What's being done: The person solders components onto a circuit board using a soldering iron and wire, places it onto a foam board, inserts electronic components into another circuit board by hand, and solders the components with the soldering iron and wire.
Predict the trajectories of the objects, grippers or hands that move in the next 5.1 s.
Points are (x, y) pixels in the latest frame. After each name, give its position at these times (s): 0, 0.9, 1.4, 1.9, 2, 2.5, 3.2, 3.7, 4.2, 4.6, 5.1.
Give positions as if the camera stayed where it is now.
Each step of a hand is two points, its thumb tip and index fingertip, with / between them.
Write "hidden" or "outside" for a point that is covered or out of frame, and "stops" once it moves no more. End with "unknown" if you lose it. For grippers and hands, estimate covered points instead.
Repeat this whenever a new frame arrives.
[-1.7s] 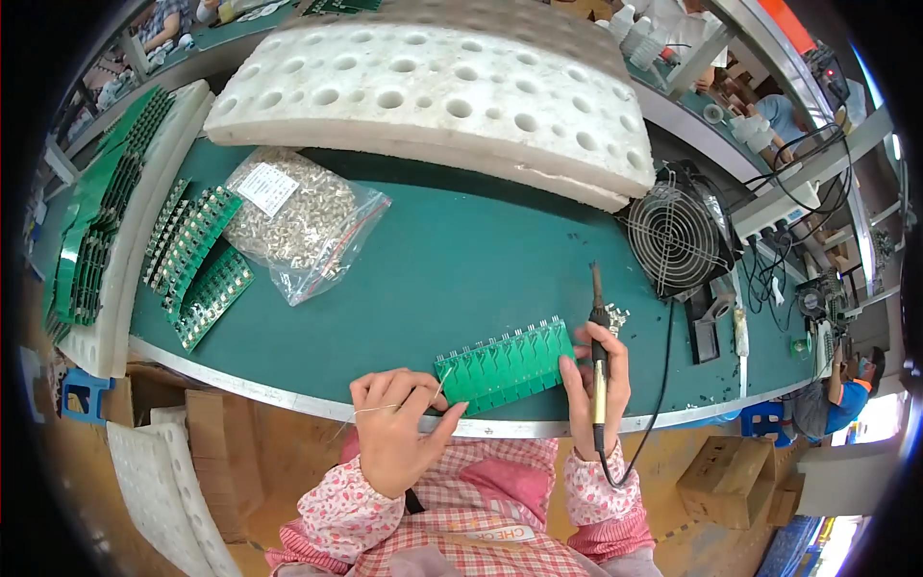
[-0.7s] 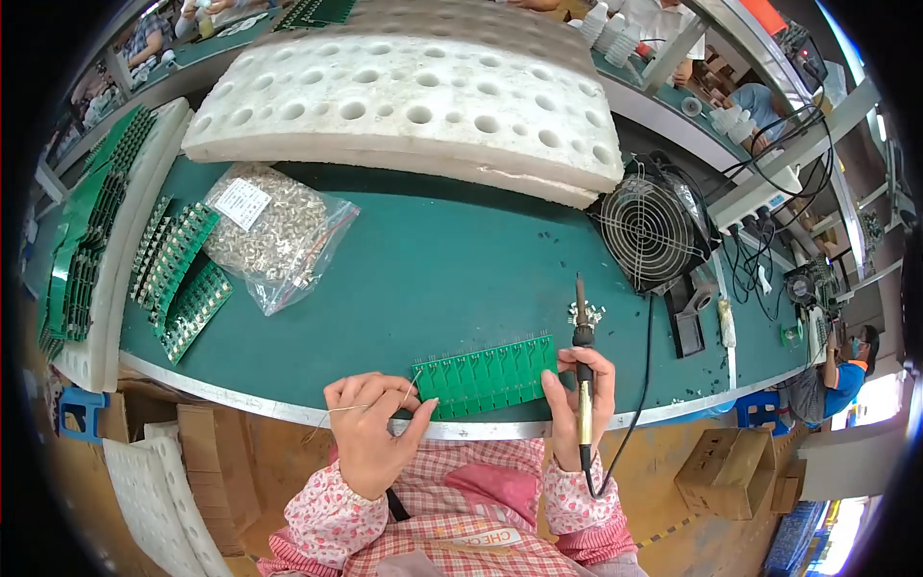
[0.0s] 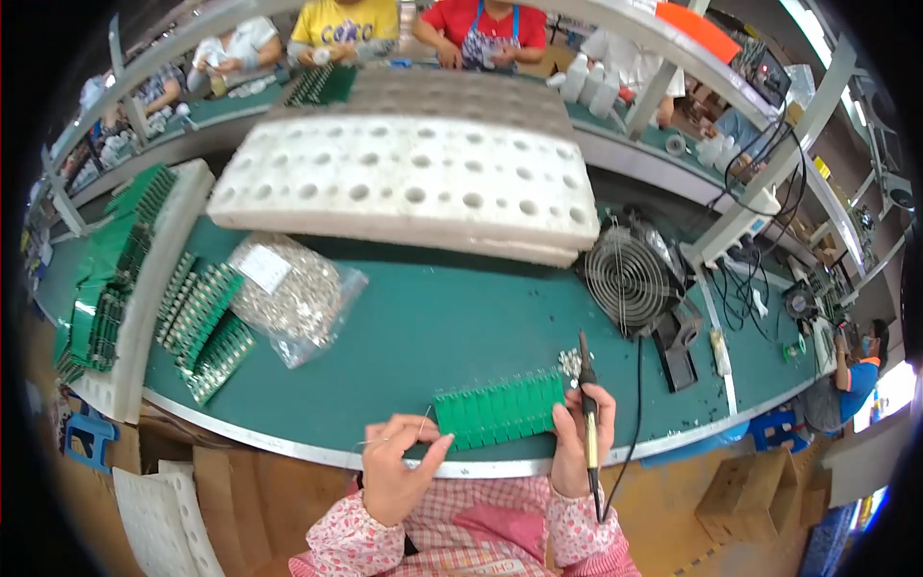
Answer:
green circuit board: (500, 411) (333, 79) (333, 87) (339, 88) (337, 88) (347, 86) stops
soldering iron: (590, 411) (583, 408) (577, 391) (580, 390) (579, 394) (648, 395) (714, 392) (699, 351) stops
thin solder wire: (424, 421) hidden hidden hidden hidden (279, 142) hidden hidden hidden hidden hidden
green circuit board: (221, 361) (221, 361) (221, 361) (221, 361) (221, 361) (227, 356) (235, 350) (264, 394) (293, 421) (434, 377) (309, 431)
left hand: (442, 442)/(433, 441) (317, 88)/(316, 98) (333, 103)/(330, 110) (353, 113)/(340, 105) (351, 112)/(341, 104) (290, 156)/(272, 186) (234, 369)/(219, 354) (277, 393)/(250, 357) (308, 415)/(302, 393) (441, 363)/(444, 357) (312, 414)/(318, 419)
right hand: (555, 411)/(583, 388) (553, 411)/(568, 388) (546, 420)/(557, 398) (549, 417)/(562, 396) (549, 420)/(560, 400) (552, 411)/(562, 393) (715, 381)/(712, 372) (702, 352)/(691, 342) (562, 382)/(566, 357) (557, 391)/(558, 373) (343, 351)/(338, 321)

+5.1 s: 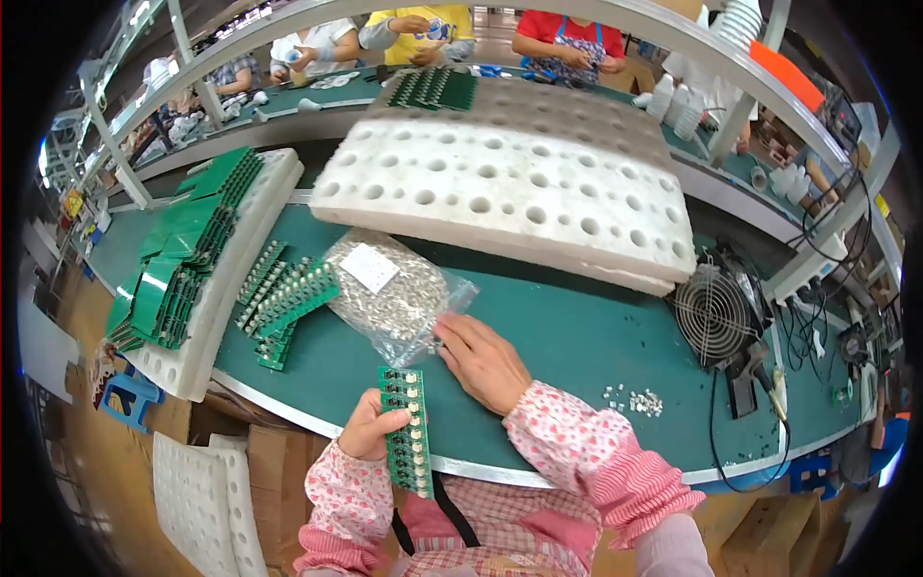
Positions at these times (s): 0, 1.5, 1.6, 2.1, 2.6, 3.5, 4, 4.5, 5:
thin solder wire: hidden hidden hidden hidden hidden (409, 347) (407, 350) (405, 352) (452, 341)
green circuit board: (407, 431) (388, 425) (389, 423) (388, 422) (392, 422) (402, 419) (403, 419) (411, 421) (423, 413)
handful of small white components: hidden hidden hidden hidden (406, 301) (651, 382) stops
left hand: (416, 416)/(417, 420) (404, 398)/(418, 411) (404, 398)/(417, 410) (402, 397)/(415, 408) (402, 399)/(411, 411) (398, 395)/(397, 408) (397, 396)/(396, 409) (400, 390)/(400, 403) (411, 388)/(415, 395)
right hand: (447, 355)/(445, 326) (393, 300)/(410, 268) (394, 301)/(411, 269) (397, 300)/(406, 280) (395, 303)/(402, 292) (547, 367)/(564, 355) (543, 372)/(546, 367) (457, 359)/(457, 334) (612, 392)/(613, 377)

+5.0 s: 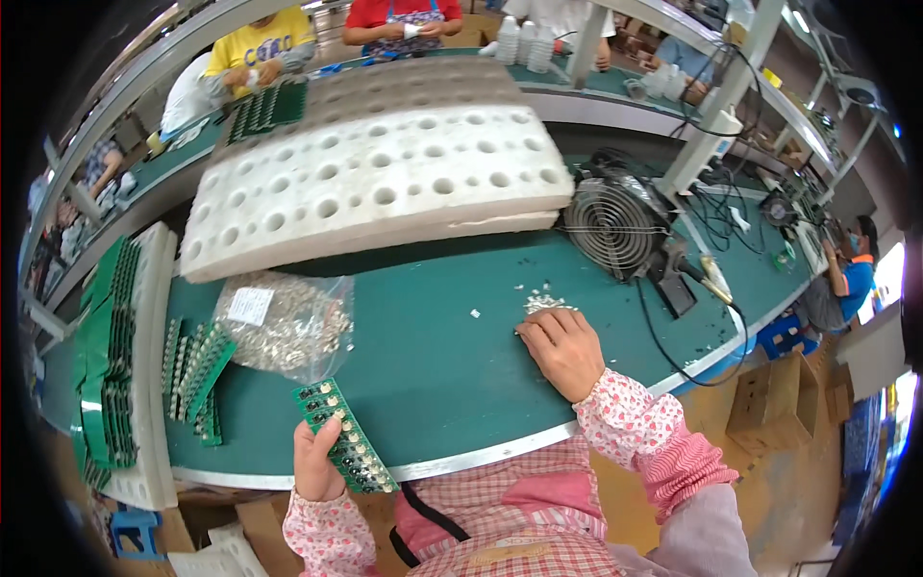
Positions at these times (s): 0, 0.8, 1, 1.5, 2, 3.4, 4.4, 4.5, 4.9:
thin solder wire: (351, 354) (410, 311) (425, 301) (433, 305) (433, 308) (447, 303) stops
green circuit board: (345, 437) (446, 341) (447, 354) (459, 361) (459, 366) (476, 367) stops
left hand: (333, 416)/(341, 420) (447, 322)/(452, 315) (457, 333)/(460, 326) (472, 340)/(470, 326) (476, 344)/(470, 330) (487, 348)/(481, 334) stops
right hand: (535, 342)/(528, 327) (493, 327)/(481, 312) (498, 323)/(497, 309) (491, 311)/(486, 314) (491, 312)/(486, 315) (580, 356)/(593, 342) (560, 348)/(560, 338) (545, 343)/(543, 332) (527, 324)/(523, 315)

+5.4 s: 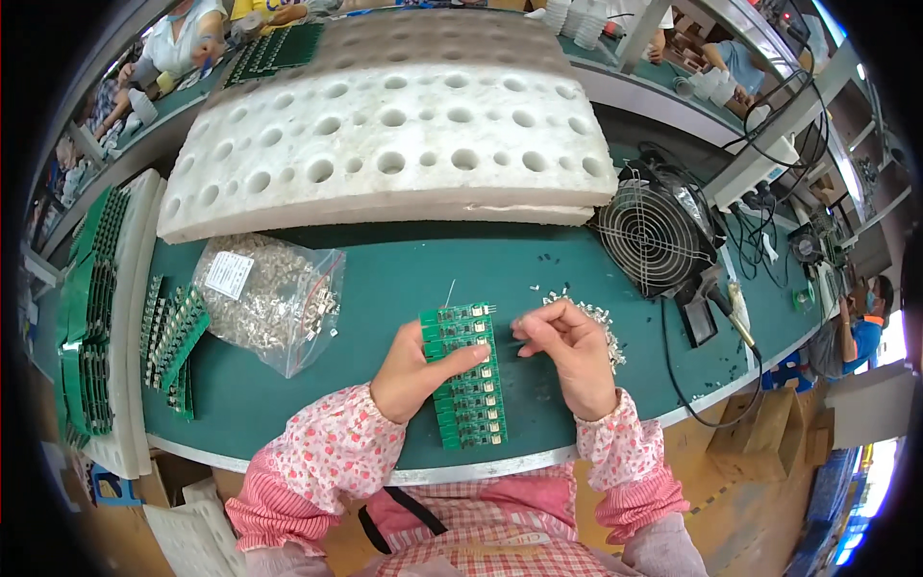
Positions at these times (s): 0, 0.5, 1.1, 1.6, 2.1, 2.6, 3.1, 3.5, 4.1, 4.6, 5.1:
green circuit board: (464, 376) (464, 378) (473, 378) (457, 367) (457, 366) (458, 366) (457, 373) (472, 360) (464, 346) stops
left hand: (482, 354)/(480, 335) (487, 358)/(481, 338) (496, 367)/(482, 332) (482, 350)/(473, 320) unknown
right hand: (529, 323)/(524, 324) (499, 328)/(497, 331) (517, 324)/(524, 315) (539, 290)/(546, 288) (517, 347)/(521, 339) (497, 334)/(493, 336) (493, 341)/(495, 339) (513, 322)/(518, 318) (541, 307)/(548, 302) (548, 313)/(551, 307) (533, 324)/(536, 318)

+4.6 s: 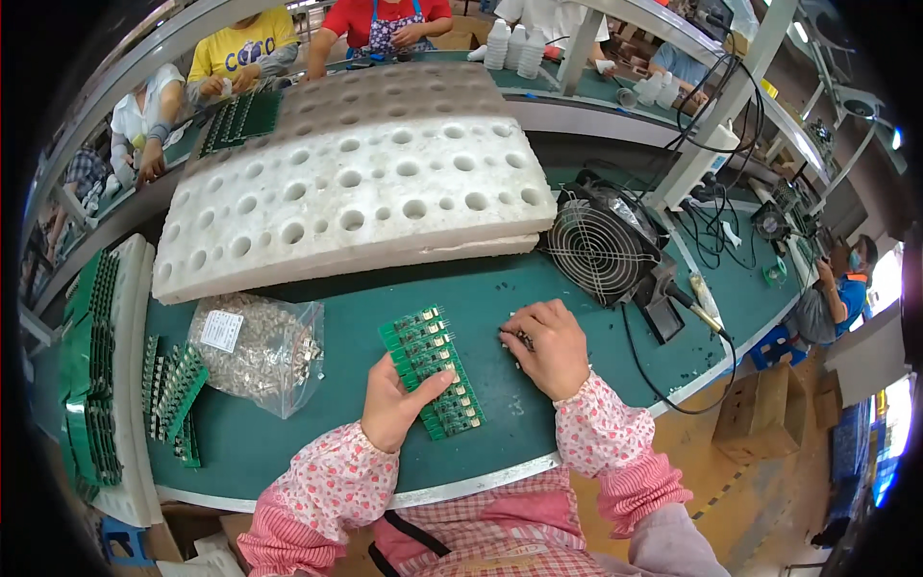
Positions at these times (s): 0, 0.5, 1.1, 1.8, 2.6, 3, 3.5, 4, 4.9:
right hand: (511, 335)/(513, 329) (496, 346)/(499, 340) (468, 354)/(465, 352) (467, 357)/(466, 356) (523, 320)/(524, 310) (503, 321)/(507, 314) (464, 365)/(458, 363) (455, 369)/(456, 368) (515, 339)/(517, 333)

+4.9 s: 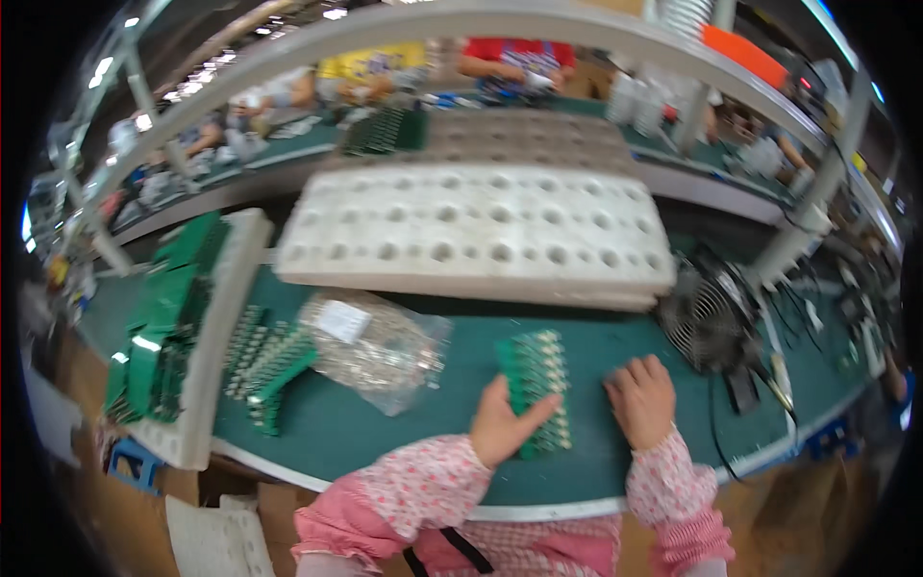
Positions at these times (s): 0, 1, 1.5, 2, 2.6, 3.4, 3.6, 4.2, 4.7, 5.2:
right hand: (613, 389)/(616, 383) (600, 401)/(603, 391) (605, 394)/(613, 392) (603, 395)/(612, 388) (598, 401)/(602, 393) (574, 402)/(569, 399) (561, 402)/(554, 400) (562, 402)/(565, 402) (617, 396)/(623, 383) (578, 408)/(580, 403)

